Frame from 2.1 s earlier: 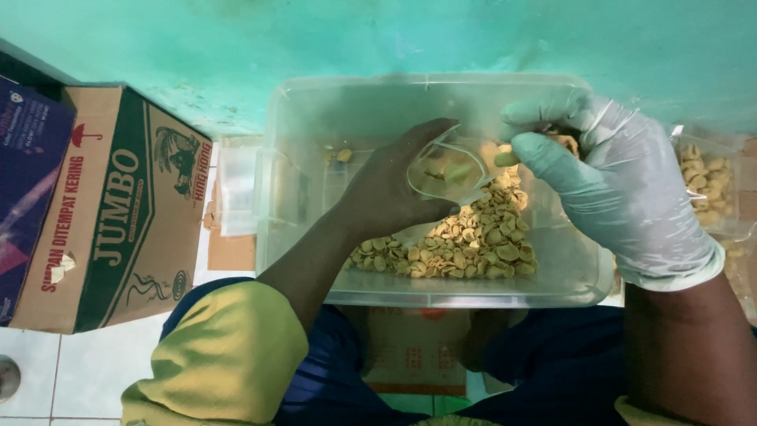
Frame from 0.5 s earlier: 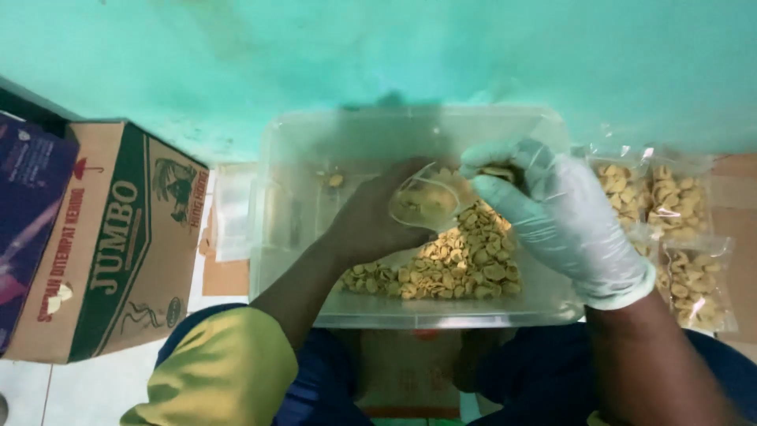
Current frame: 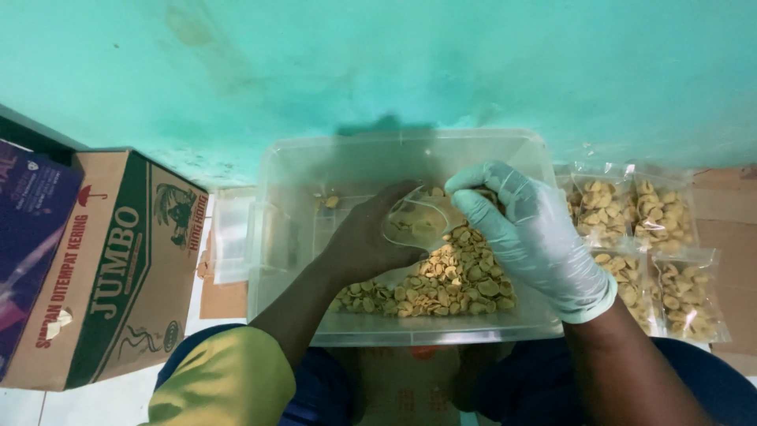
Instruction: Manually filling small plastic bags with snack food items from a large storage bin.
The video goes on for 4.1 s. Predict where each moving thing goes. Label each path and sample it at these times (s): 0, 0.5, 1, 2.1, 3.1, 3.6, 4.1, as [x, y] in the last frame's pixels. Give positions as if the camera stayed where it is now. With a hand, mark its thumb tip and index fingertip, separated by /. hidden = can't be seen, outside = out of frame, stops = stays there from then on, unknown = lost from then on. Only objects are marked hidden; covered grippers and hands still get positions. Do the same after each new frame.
handful of yellow snack chips: [483, 195] [462, 200] [453, 195] [454, 196] hidden hidden hidden
right hand: [460, 200]/[453, 188] [445, 221]/[435, 177] [448, 222]/[443, 172] [454, 217]/[450, 163] [479, 210]/[483, 195] [476, 283]/[473, 254] [485, 290]/[481, 270]

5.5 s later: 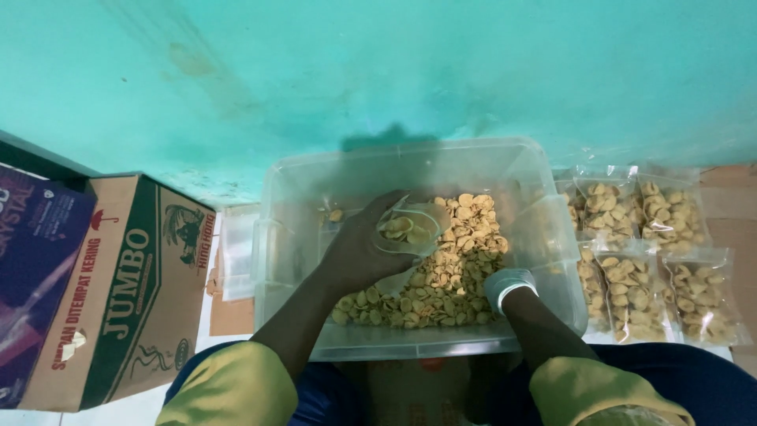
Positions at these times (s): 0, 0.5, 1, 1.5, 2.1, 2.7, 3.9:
handful of yellow snack chips: hidden hidden hidden [487, 207] [467, 211] stops
right hand: [504, 295]/[506, 298] [499, 298]/[503, 302] [495, 294]/[497, 298] [478, 212]/[477, 203] [463, 216]/[456, 191] [458, 221]/[453, 185] [455, 221]/[438, 187]

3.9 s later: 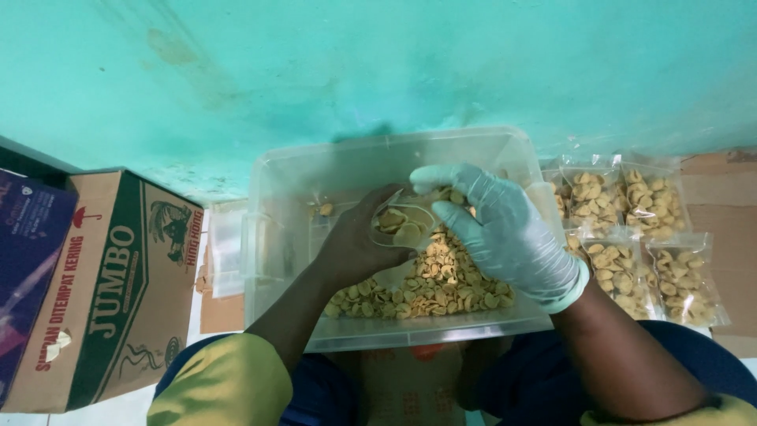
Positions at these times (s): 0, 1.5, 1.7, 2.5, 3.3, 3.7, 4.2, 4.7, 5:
clear zip bag: [402, 227] [392, 198] [409, 195] [419, 182] [432, 189] [444, 194] [435, 198] [418, 220] [419, 223]
left hand: [406, 260]/[402, 189] [420, 212]/[362, 141] [433, 206]/[359, 134] [432, 247]/[399, 168] [423, 247]/[414, 194] [441, 253]/[425, 194] [425, 245]/[418, 189] [432, 254]/[415, 195] [435, 258]/[414, 208]
right hand: [439, 210]/[421, 175] [396, 261]/[424, 170] [406, 246]/[429, 170] [422, 246]/[435, 206] [424, 253]/[431, 202] [432, 243]/[442, 190] [423, 242]/[420, 186] [429, 243]/[431, 192] [435, 239]/[435, 200]

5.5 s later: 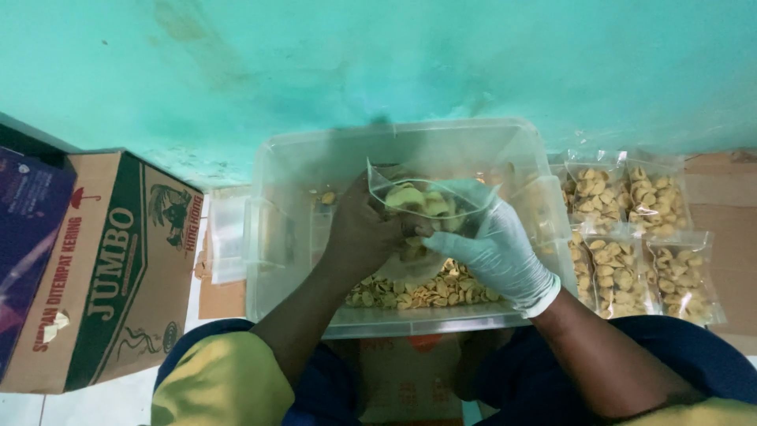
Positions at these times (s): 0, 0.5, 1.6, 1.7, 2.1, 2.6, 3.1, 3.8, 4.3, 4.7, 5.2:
clear zip bag: [426, 218] [425, 209] [422, 214] [422, 214] [420, 219] [426, 221] [426, 236] [419, 230] [418, 230] [421, 233] [425, 228]
left hand: [438, 224]/[413, 183] [440, 234]/[423, 189] [432, 224]/[418, 187] [430, 224]/[418, 189] [427, 218]/[418, 197] [415, 204]/[414, 193] [420, 211]/[418, 194] [409, 202]/[413, 197] [407, 200]/[410, 193] [406, 199]/[413, 195] [413, 205]/[415, 196]
right hand: [421, 250]/[429, 191] [440, 212]/[443, 176] [444, 218]/[442, 187] [444, 219]/[445, 184] [436, 224]/[439, 195] [440, 227]/[443, 187] [464, 199]/[466, 189] [452, 210]/[457, 196] [454, 206]/[459, 198] [458, 201]/[462, 191] [446, 216]/[464, 164]

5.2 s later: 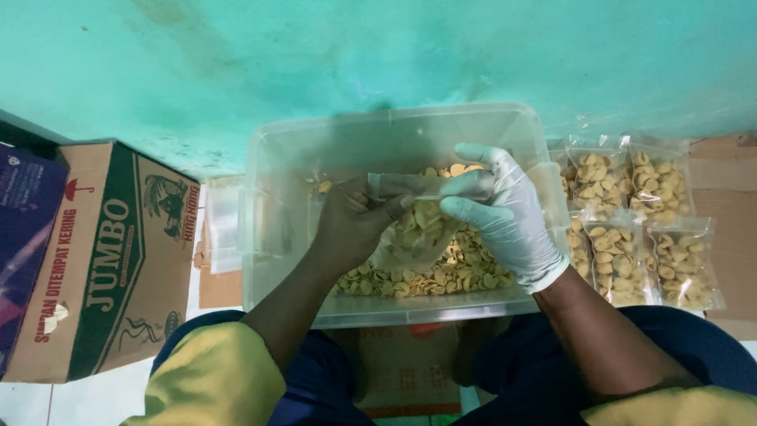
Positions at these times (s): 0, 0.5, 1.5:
left hand: [407, 196]/[410, 188] [412, 212]/[408, 206] [413, 217]/[413, 209]
right hand: [441, 208]/[459, 154] [438, 211]/[456, 154] [435, 198]/[422, 170]

